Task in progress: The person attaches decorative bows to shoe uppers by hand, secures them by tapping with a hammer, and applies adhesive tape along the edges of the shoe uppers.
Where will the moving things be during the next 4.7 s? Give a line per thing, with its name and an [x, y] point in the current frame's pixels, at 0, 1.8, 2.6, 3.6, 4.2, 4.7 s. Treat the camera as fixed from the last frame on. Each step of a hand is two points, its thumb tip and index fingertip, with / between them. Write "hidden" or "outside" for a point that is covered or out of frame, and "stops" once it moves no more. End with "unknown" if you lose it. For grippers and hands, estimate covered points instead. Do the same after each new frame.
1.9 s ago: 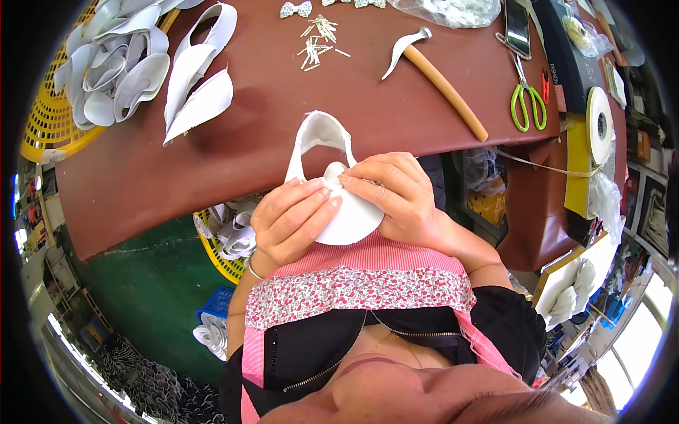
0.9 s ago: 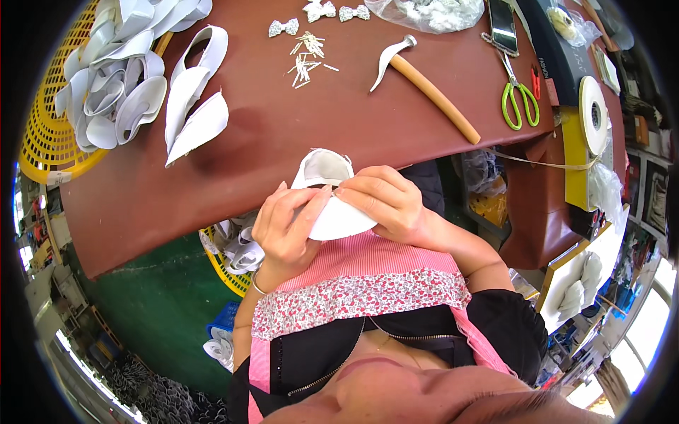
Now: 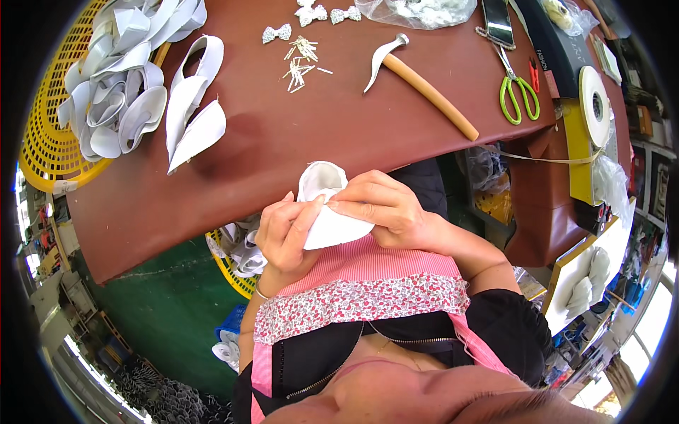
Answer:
white shoe upper with bow: [331, 212] [323, 162] [318, 171] [325, 174] stops
hammer with wooden handle: [419, 85] [426, 78] [333, 136] [333, 137] [328, 133] [327, 132]
left hand: [326, 217]/[321, 197] [303, 152]/[300, 129] [320, 189]/[313, 162] [347, 217]/[328, 169] [348, 218]/[329, 168] unknown
right hand: [361, 217]/[332, 202] [422, 85]/[427, 72] [357, 143]/[359, 140] [359, 144]/[348, 143] [358, 137]/[346, 139] [356, 140]/[354, 142]

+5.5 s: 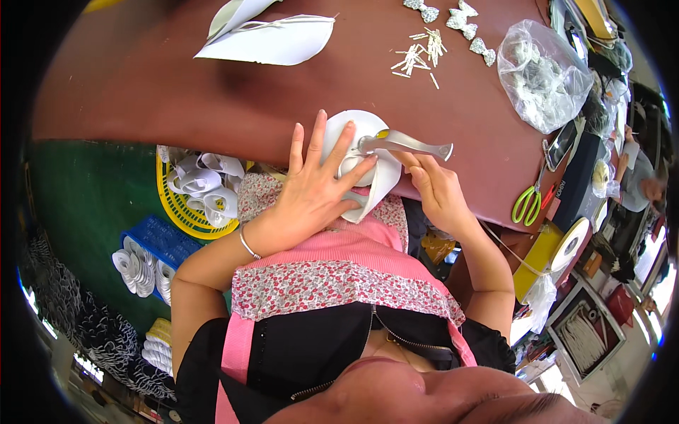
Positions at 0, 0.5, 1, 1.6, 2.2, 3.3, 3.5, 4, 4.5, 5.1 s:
white shoe upper with bow: [360, 161] [358, 161] [358, 162] [358, 164] [360, 163] [359, 163] [358, 162] [357, 160] [349, 151] [360, 175]
hammer with wooden handle: [405, 147] [411, 143] [406, 141] [402, 153] [403, 150] [412, 154] [407, 156] [452, 148] stops
right hand: [415, 164]/[401, 145] [418, 161]/[402, 149] [415, 160]/[397, 145] [412, 168]/[398, 157] [410, 170]/[401, 158] [417, 172]/[402, 161] [414, 172]/[399, 162] [443, 163]/[442, 153] [368, 163]/[378, 140] [377, 182]/[390, 142]

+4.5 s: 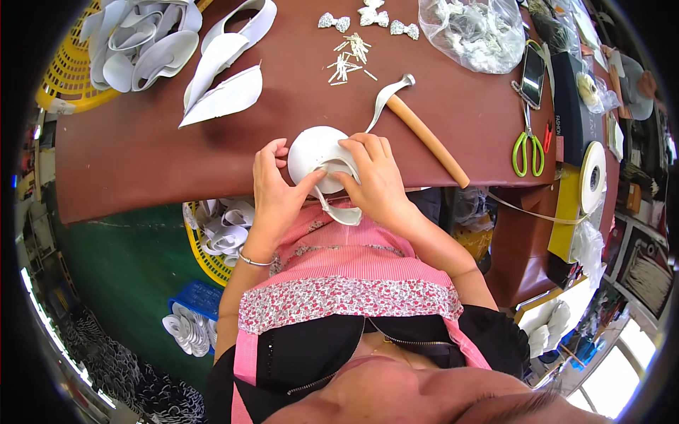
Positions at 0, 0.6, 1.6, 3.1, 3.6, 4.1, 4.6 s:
white shoe upper with bow: [324, 166] [335, 182] [341, 208] [355, 185] [351, 190] [346, 194] [345, 195]
left hand: [320, 175]/[286, 142] [336, 199]/[327, 165] [332, 208]/[323, 190] [329, 175]/[318, 154] [333, 194]/[330, 188] [327, 198]/[329, 193] [336, 194]/[336, 187]
right hand: [344, 171]/[343, 147] [351, 183]/[352, 144] [364, 221]/[364, 219] [359, 183]/[366, 174] [351, 194]/[360, 187] [347, 200]/[355, 197] [349, 199]/[359, 199]

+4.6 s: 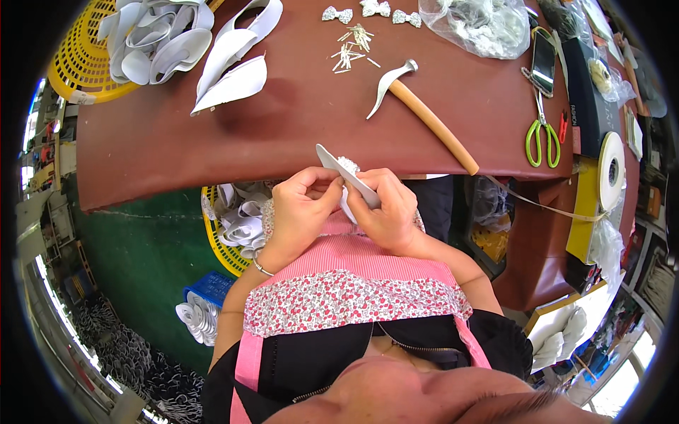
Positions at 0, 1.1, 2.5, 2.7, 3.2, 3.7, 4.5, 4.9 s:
white shoe upper with bow: [348, 180] [348, 182] [354, 179] [354, 179] [353, 175] [357, 164] [365, 168] [365, 169]
left hand: [339, 179]/[340, 173] [339, 188]/[335, 183] [338, 190]/[334, 184] [342, 188]/[335, 181] [334, 180]/[325, 157] [343, 152]/[331, 121] [348, 162]/[344, 152] [351, 163]/[348, 152]
right hand: [352, 183]/[360, 183] [354, 186]/[360, 182] [356, 183]/[366, 177] [357, 181]/[367, 176] [355, 173]/[358, 165] [367, 153]/[381, 151] [370, 158]/[384, 152] [372, 160]/[389, 154]

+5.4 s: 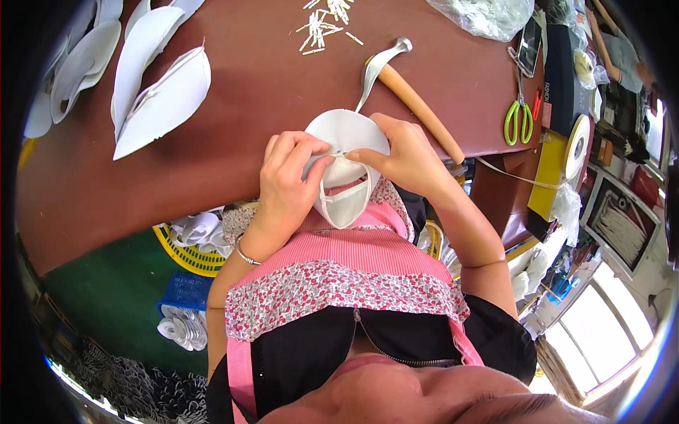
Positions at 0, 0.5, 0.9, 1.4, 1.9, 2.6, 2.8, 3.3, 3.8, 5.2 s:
white shoe upper with bow: [345, 163] [346, 164] [343, 163] [344, 160] [341, 147] [339, 148] [339, 147] [337, 149] [340, 149] [343, 146]
hammer with wooden handle: [413, 101] [413, 101] [413, 101] [413, 101] [406, 91] [388, 156] [379, 156] [378, 148] [382, 154] [382, 157]
left hand: [324, 158]/[322, 148] [325, 159]/[324, 149] [325, 158]/[322, 149] [325, 155]/[325, 144] [354, 190]/[362, 153] [354, 201]/[360, 156] [354, 200]/[360, 156] [354, 197]/[364, 154] stops
right hand: [353, 155]/[365, 139] [349, 152]/[361, 136] [348, 145]/[355, 130] [347, 140]/[353, 122] [404, 105]/[422, 85] [399, 176]/[381, 154] [390, 175]/[384, 161] [389, 171]/[396, 167] [395, 173]/[403, 171] [395, 169]/[407, 163]

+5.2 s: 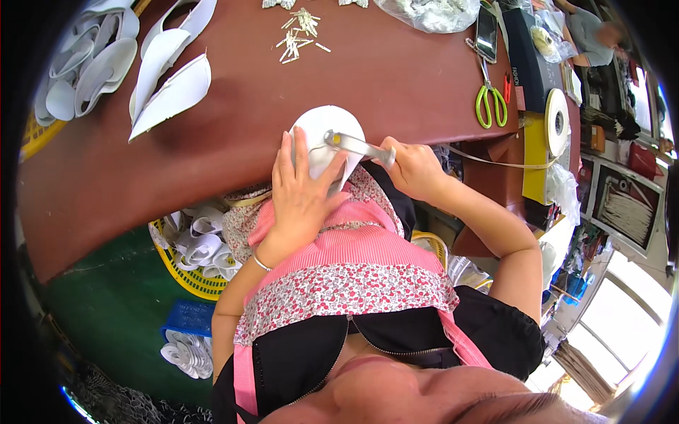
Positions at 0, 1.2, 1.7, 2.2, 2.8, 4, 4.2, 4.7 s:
white shoe upper with bow: [327, 144] [304, 139] [306, 133] [306, 133] [306, 133] [309, 148] stops
hammer with wooden handle: [362, 148] [412, 83] stops
white adhesive tape strip: [496, 163] [483, 175] [479, 148] [468, 158] [473, 167] [477, 169] [473, 170] [467, 169]
left hand: [339, 194]/[346, 153] [321, 180]/[316, 165] [352, 163]/[359, 150] [332, 167]/[336, 155] [335, 181]/[340, 164] [322, 185]/[323, 150] [320, 184]/[323, 148] [305, 149]/[298, 144]
right hand: [375, 158]/[386, 154] [396, 156]/[394, 152] [391, 165]/[393, 157] [354, 166]/[356, 156] [346, 178]/[332, 158] [321, 140]/[326, 147] stops

